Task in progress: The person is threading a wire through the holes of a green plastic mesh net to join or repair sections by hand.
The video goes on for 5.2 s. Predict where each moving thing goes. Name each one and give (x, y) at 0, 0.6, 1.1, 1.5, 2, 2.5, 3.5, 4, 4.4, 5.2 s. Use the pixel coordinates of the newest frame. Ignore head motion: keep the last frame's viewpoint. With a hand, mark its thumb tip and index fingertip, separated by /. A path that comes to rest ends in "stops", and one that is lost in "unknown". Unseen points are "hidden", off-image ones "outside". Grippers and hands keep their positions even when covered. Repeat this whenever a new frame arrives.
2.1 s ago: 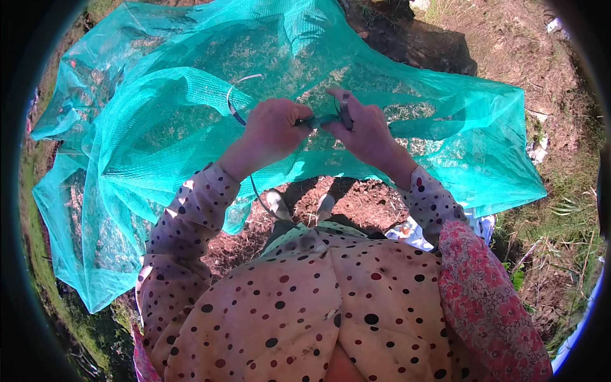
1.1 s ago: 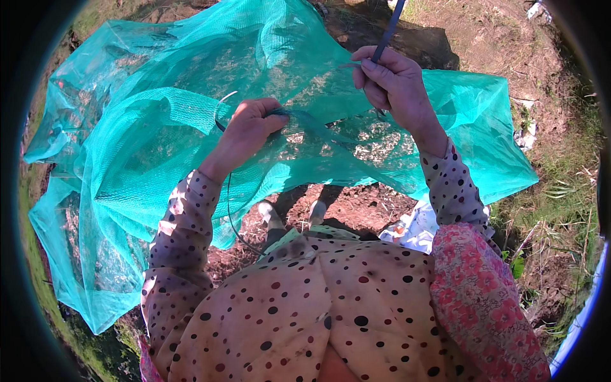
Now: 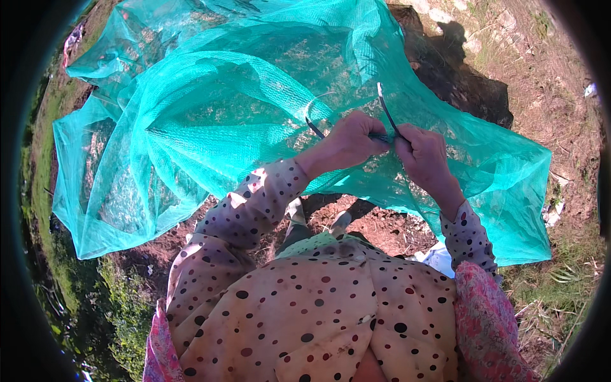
green plastic mesh net: (282, 100) (319, 92) (325, 92) (329, 93) (340, 95) (337, 96) (344, 96) (336, 96) (335, 97) (335, 101)
short dark wire strip: (397, 132) (391, 126) (391, 128) (396, 130) (396, 132) (399, 132) (438, 126) (396, 151) (393, 149) (389, 146)
long curved dark wire strip: (320, 134) (308, 127) (316, 177) (322, 182) (325, 181) (321, 182) (323, 172) (321, 178) (321, 179) (317, 183)
left hand: (386, 148)/(387, 145) (376, 141)/(383, 135) (374, 137)/(381, 131) (377, 138)/(383, 129) (376, 132)/(382, 125) (378, 140)/(386, 133) (377, 129)/(381, 126) (379, 130)/(383, 128) (378, 131)/(382, 127) (380, 136)/(385, 131)
right hand: (399, 141)/(400, 138) (390, 143)/(393, 139) (387, 139)/(392, 135) (390, 137)/(391, 130) (387, 137)/(386, 129) (394, 138)/(392, 132) (435, 128)/(431, 127) (397, 157)/(393, 160) (397, 154)/(394, 156) (399, 152)/(396, 157)

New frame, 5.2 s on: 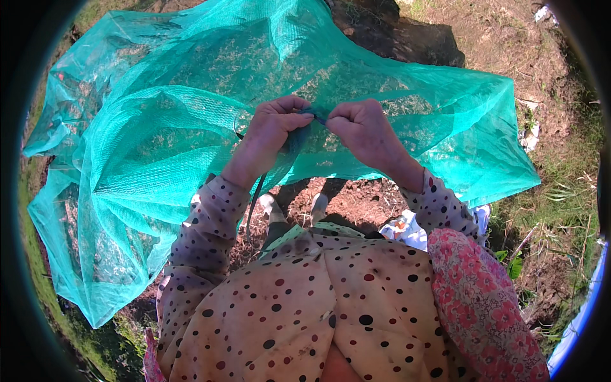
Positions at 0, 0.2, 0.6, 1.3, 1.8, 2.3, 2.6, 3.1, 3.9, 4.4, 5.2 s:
green plastic mesh net: (252, 95) (252, 96) (252, 94) (255, 94) (255, 95) (259, 95) (260, 96) (259, 98) (254, 93) (260, 91) (263, 88)
short dark wire strip: (323, 121) (319, 121) (319, 119) (328, 126) (330, 127) (329, 125) (315, 122) (368, 123) (370, 120) (377, 119) (382, 118)
long curved dark wire strip: (260, 183) (258, 186) (250, 140) (243, 141) (242, 142) (241, 140) (240, 141) (243, 143) (246, 133) (247, 122) (246, 122)
left hand: (310, 115)/(313, 107) (311, 116)/(314, 108) (314, 123)/(317, 116) (306, 121)/(311, 115) (306, 120)/(310, 114) (304, 118)/(309, 115) (302, 118)/(308, 114) (306, 122)/(312, 117) (310, 126)/(318, 122) (304, 114)/(306, 114) (313, 111)/(314, 115)
right hand: (334, 124)/(334, 130) (330, 127)/(332, 130) (328, 122)/(327, 126) (318, 128)/(322, 131) (320, 126)/(317, 125) (318, 126)/(313, 124) (318, 124)/(317, 125) (316, 125)/(317, 115) (324, 129)/(323, 118) (321, 125)/(324, 120) (326, 121)/(323, 112)

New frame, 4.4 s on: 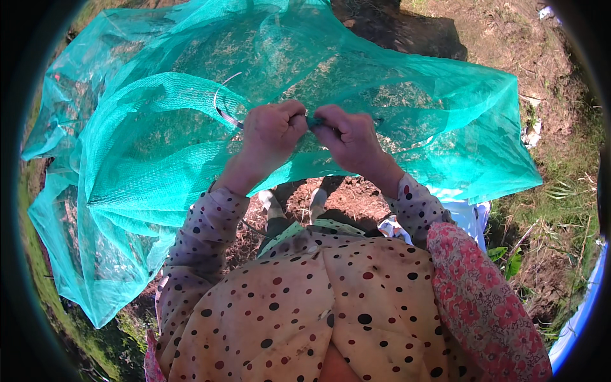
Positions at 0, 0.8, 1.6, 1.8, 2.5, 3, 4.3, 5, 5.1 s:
short dark wire strip: (376, 120) (381, 120) (384, 117) (384, 117) (386, 122) (382, 120) (317, 118) (326, 137) (328, 143)
long curved dark wire strip: (239, 125) (238, 126) (232, 128) (234, 128) (244, 123) (237, 120) (241, 113) (250, 112) (254, 111)
left hand: (298, 116)/(301, 115) (307, 112)/(309, 117) (310, 109)/(313, 121) (311, 114)/(311, 123) (308, 120)/(307, 123) (304, 108)/(298, 121) (309, 107)/(306, 117) stops
right hand: (316, 127)/(319, 121) (322, 122)/(319, 114) (326, 124)/(325, 117) (326, 123)/(325, 119) (325, 125)/(326, 119) (320, 127)/(321, 119) (329, 128)/(331, 122) (332, 138)/(335, 137) (333, 137)/(336, 137)

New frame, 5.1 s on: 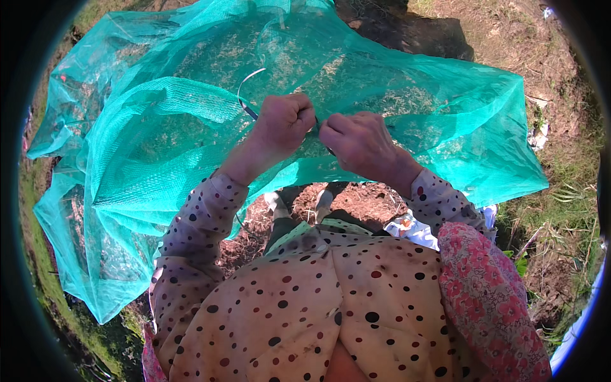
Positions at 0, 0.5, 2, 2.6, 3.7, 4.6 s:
green plastic mesh net: (258, 92) (257, 90) (238, 98) (239, 99) (230, 100) (219, 122)
short dark wire strip: (327, 147) (324, 142) (323, 131) (307, 108) (331, 109) (360, 85)
long curved dark wire strip: (253, 116) (249, 115) (234, 115) (235, 118) (228, 94) (178, 199)
left hand: (310, 115)/(307, 119) (310, 112)/(308, 113) (301, 114)/(309, 103) (288, 121)/(295, 117) (303, 86)/(294, 90) (235, 198)/(235, 194)
right hand: (332, 141)/(335, 141) (328, 128)/(324, 121) (328, 100)/(327, 103) (323, 78)/(322, 85) (344, 41)/(339, 45) (356, 77)/(358, 78)

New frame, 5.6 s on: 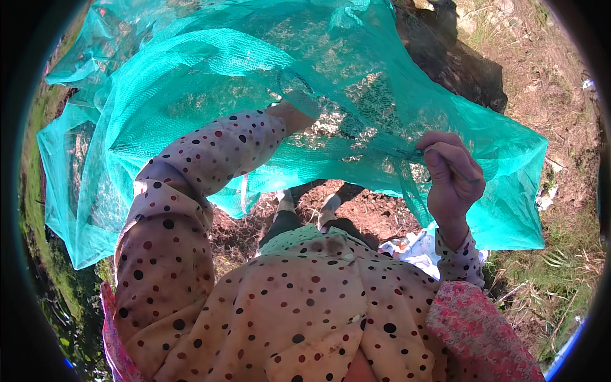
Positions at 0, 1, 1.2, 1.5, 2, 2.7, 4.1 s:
green plastic mesh net: (272, 95) (262, 82) (263, 87) (266, 87) (264, 81) (298, 79) (263, 88)
short dark wire strip: (425, 155) (435, 95) (385, 109) (382, 137) hidden hidden (395, 137)
long curved dark wire strip: (244, 189) (141, 212) (140, 200) (139, 175) (127, 106) (140, 188) (170, 92)
left hand: (332, 149)/(342, 146) (224, 121)/(217, 106) (195, 91)/(180, 82) (178, 77)/(168, 65) (198, 119)/(186, 114) (206, 30)/(211, 22) (247, 93)/(246, 89)
right hand: (427, 148)/(430, 150) (426, 95)/(417, 102) (383, 119)/(386, 117) (367, 136)/(373, 123) (392, 120)/(395, 111) (375, 133)/(380, 129) (301, 123)/(309, 109)

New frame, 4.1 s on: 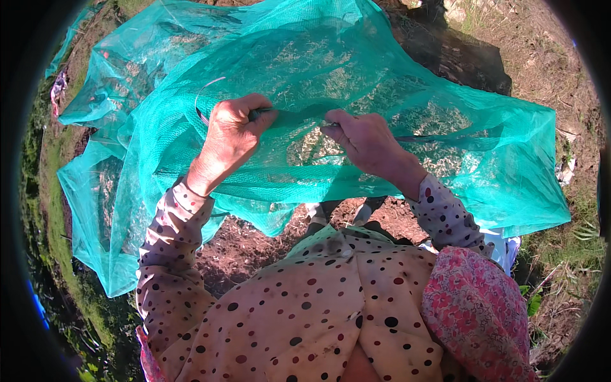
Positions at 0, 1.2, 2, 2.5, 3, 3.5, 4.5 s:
green plastic mesh net: (286, 110) (323, 91) (280, 89) (311, 91) (387, 85) (293, 94) (281, 100)
long curved dark wire strip: (205, 121) (227, 121) (237, 119) (232, 118) hidden hidden (253, 119)
left hand: (273, 116)/(271, 112) (296, 134)/(300, 125) (304, 113)/(311, 103) (297, 117)/(303, 106) (284, 117)/(291, 106) (303, 115)/(311, 108) (301, 122)/(306, 111)
right hand: (324, 136)/(329, 123) (312, 135)/(319, 130) (321, 110)/(323, 113) (312, 115)/(313, 109) (305, 117)/(308, 109) (323, 113)/(321, 106) (325, 118)/(327, 117)

